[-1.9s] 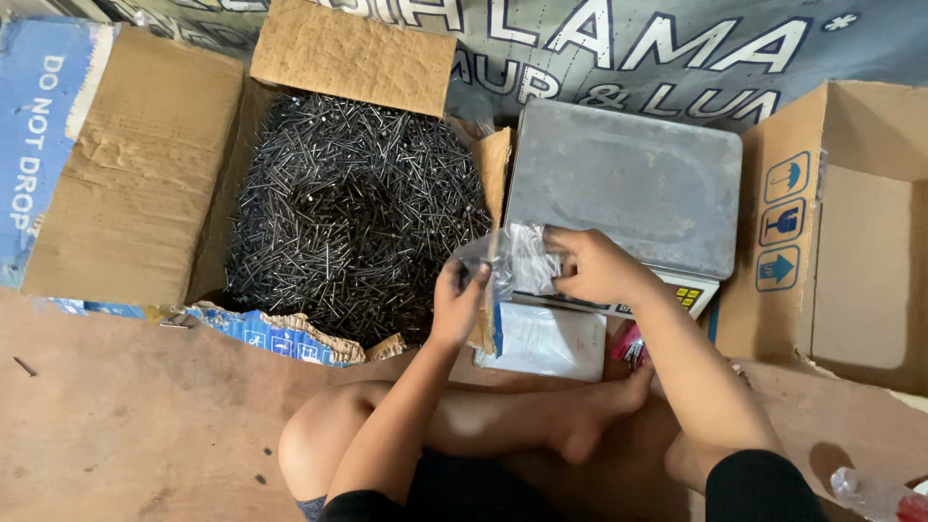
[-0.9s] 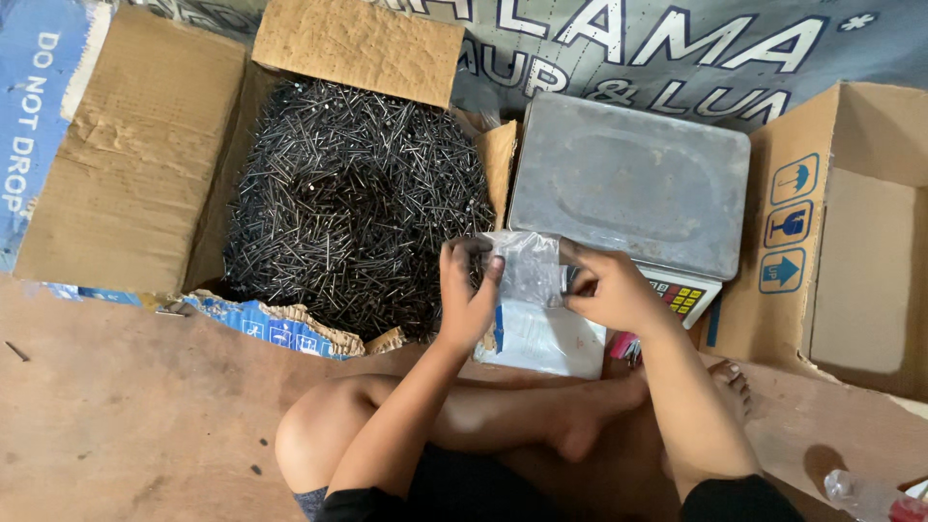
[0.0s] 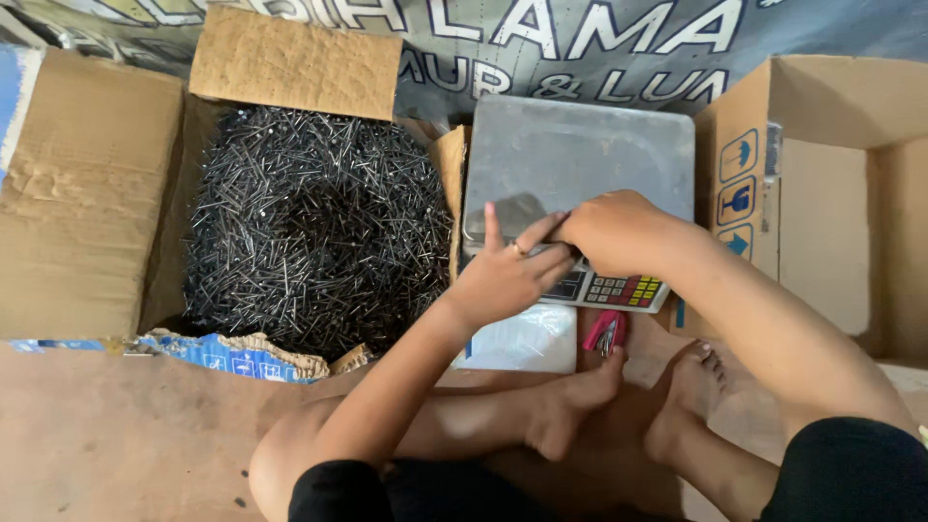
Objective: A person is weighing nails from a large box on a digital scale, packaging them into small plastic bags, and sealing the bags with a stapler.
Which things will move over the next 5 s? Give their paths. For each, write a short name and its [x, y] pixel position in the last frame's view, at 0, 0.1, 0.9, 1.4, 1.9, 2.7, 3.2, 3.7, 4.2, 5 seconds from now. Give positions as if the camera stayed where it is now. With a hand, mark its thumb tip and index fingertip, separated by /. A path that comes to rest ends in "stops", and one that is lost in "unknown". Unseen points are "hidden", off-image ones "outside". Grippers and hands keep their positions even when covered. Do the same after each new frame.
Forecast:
small clear plastic bag: hidden hidden [568, 196] [568, 188] [571, 193] [572, 194] [577, 187] [580, 167] [569, 170] [569, 170]
left hand: [551, 260]/[568, 260] [551, 247]/[561, 247] [541, 200]/[558, 197] [549, 186]/[549, 180] [548, 198]/[561, 193] [547, 186]/[565, 180] [554, 183]/[566, 180] [510, 217]/[527, 162] [385, 290]/[356, 228] [384, 264]/[331, 210]
right hand: [583, 248]/[570, 243] [599, 238]/[568, 230] [611, 217]/[604, 214] [588, 211]/[584, 198] [613, 210]/[597, 198] [621, 209]/[598, 193] [617, 201]/[595, 168] [617, 171]/[604, 136] [427, 252]/[426, 229] [401, 260]/[400, 218]

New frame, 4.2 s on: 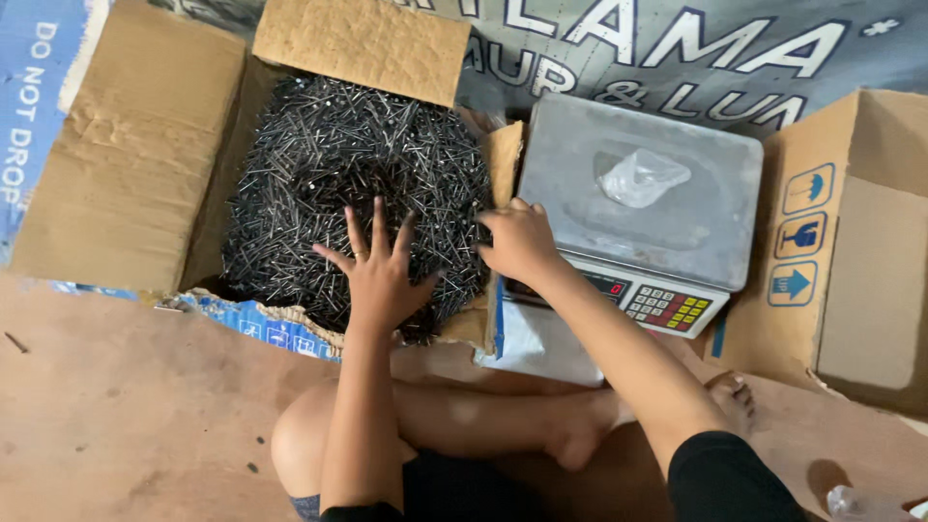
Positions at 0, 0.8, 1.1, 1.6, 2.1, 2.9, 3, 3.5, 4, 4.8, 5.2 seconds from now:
left hand: [433, 280]/[413, 214] [436, 254]/[391, 193] [435, 254]/[389, 192] [437, 255]/[391, 191] [432, 252]/[390, 192] [411, 234]/[369, 194] [411, 235]/[369, 194] [414, 237]/[375, 194] [414, 237]/[374, 195] [413, 238]/[405, 195] [410, 236]/[416, 209]
right hand: [479, 246]/[480, 222] [446, 250]/[450, 208] [442, 259]/[445, 211] [443, 252]/[444, 219] [444, 252]/[445, 228] [444, 268]/[443, 234] [442, 270]/[438, 243] [443, 278]/[447, 257] [449, 262]/[450, 254] [411, 236]/[402, 221] [424, 228]/[413, 221]

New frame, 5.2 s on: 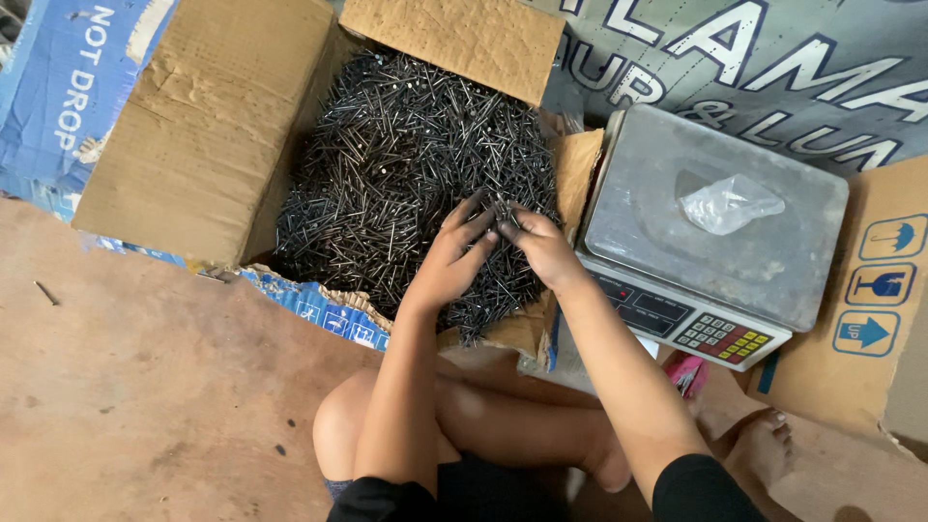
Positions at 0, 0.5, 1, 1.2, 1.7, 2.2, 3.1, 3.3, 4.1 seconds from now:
small clear plastic bag: [729, 204] [729, 204] [729, 204] [729, 204] [729, 204] [731, 210] [736, 211] [734, 211] [772, 209]
handful of dark nails: [500, 215] [504, 232] [500, 217] [519, 221] [808, 164] [739, 197] hidden hidden hidden
left hand: [495, 236]/[502, 208] [492, 239]/[511, 208] [492, 222]/[492, 197] [493, 229]/[489, 199] [694, 250]/[725, 206] [724, 206]/[736, 198] [720, 204]/[726, 201] [716, 200]/[722, 200] [748, 196]/[747, 188]
right hand: [499, 227]/[487, 218] [491, 255]/[482, 245] [498, 237]/[499, 229] [508, 235]/[507, 227] [783, 181]/[800, 178] [742, 209]/[743, 203] [758, 220]/[759, 207] [755, 221]/[754, 214] [808, 222]/[808, 217]

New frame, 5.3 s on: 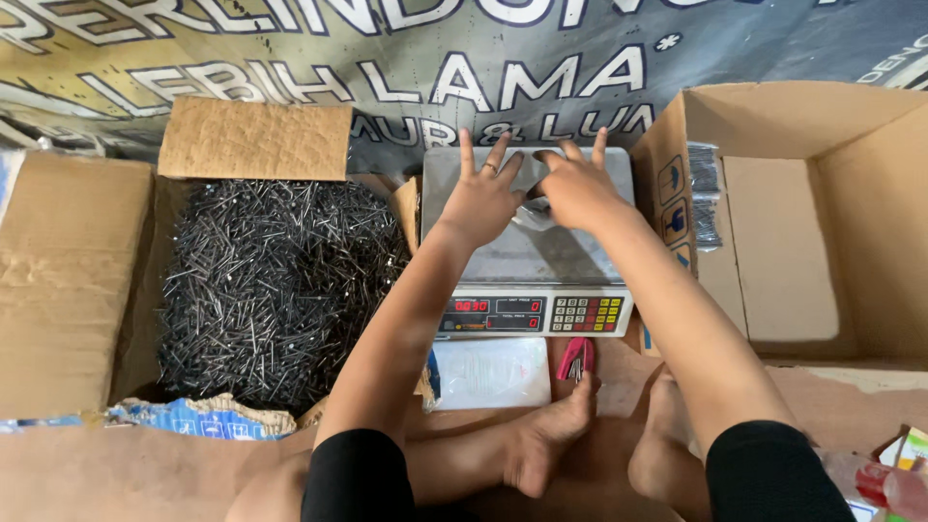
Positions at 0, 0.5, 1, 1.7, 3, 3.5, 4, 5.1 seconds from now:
left hand: [512, 209]/[520, 195] [309, 318]/[283, 289] [286, 302]/[255, 279] [310, 308]/[289, 284] [308, 308]/[304, 302] [304, 297]/[299, 297] [307, 301]/[306, 298] [301, 294]/[308, 294]
right hand: [552, 211]/[543, 196] [411, 307]/[402, 282] [352, 327]/[362, 288] [367, 321]/[372, 298] [332, 298]/[329, 293] [322, 284]/[320, 289] [309, 282]/[314, 291] [324, 276]/[333, 279]

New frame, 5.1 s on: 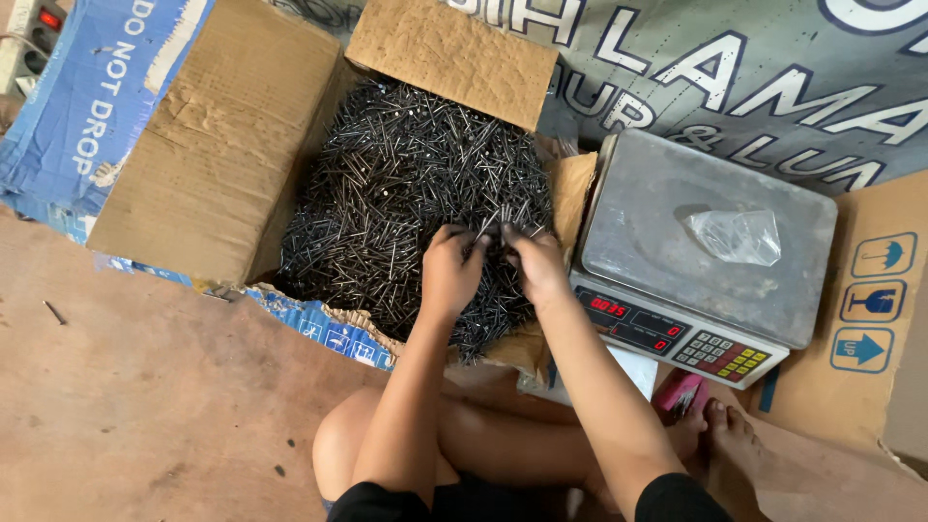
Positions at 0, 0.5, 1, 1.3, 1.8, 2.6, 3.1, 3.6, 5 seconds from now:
handful of dark nails: [503, 232] [499, 227] [498, 231] [496, 229] [488, 229] [496, 230] [700, 226] [754, 224] hidden
left hand: [480, 235]/[480, 236] [497, 254]/[495, 248] [493, 253]/[488, 250] [495, 244]/[490, 239] [492, 233]/[487, 233] [497, 239]/[496, 227] [566, 263]/[560, 229] [720, 228]/[744, 223] [501, 277]/[493, 226]
right hand: [499, 223]/[503, 228] [493, 235]/[495, 224] [488, 240]/[489, 231] [494, 233]/[492, 226] [493, 233]/[488, 224] [487, 250]/[491, 244] [673, 224]/[680, 222] [748, 227]/[747, 224] [559, 267]/[560, 246]

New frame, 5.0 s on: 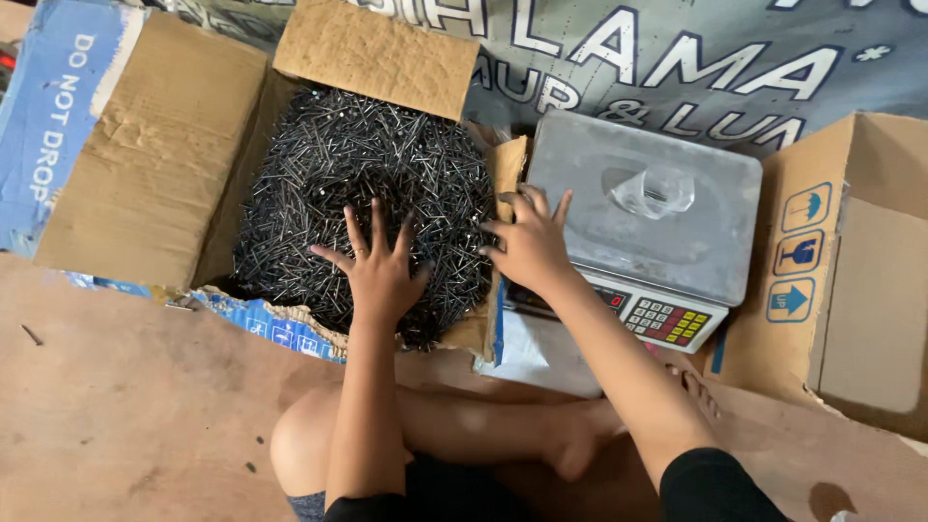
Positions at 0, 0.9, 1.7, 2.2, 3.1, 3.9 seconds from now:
left hand: [429, 265]/[413, 216] [436, 258]/[398, 195] [431, 256]/[390, 196] [432, 253]/[389, 195] [423, 241]/[390, 198] [426, 243]/[392, 199]
right hand: [485, 250]/[484, 231] [451, 257]/[445, 216] [453, 258]/[450, 235] [450, 260]/[447, 237] [449, 266]/[443, 243] [449, 259]/[448, 249]

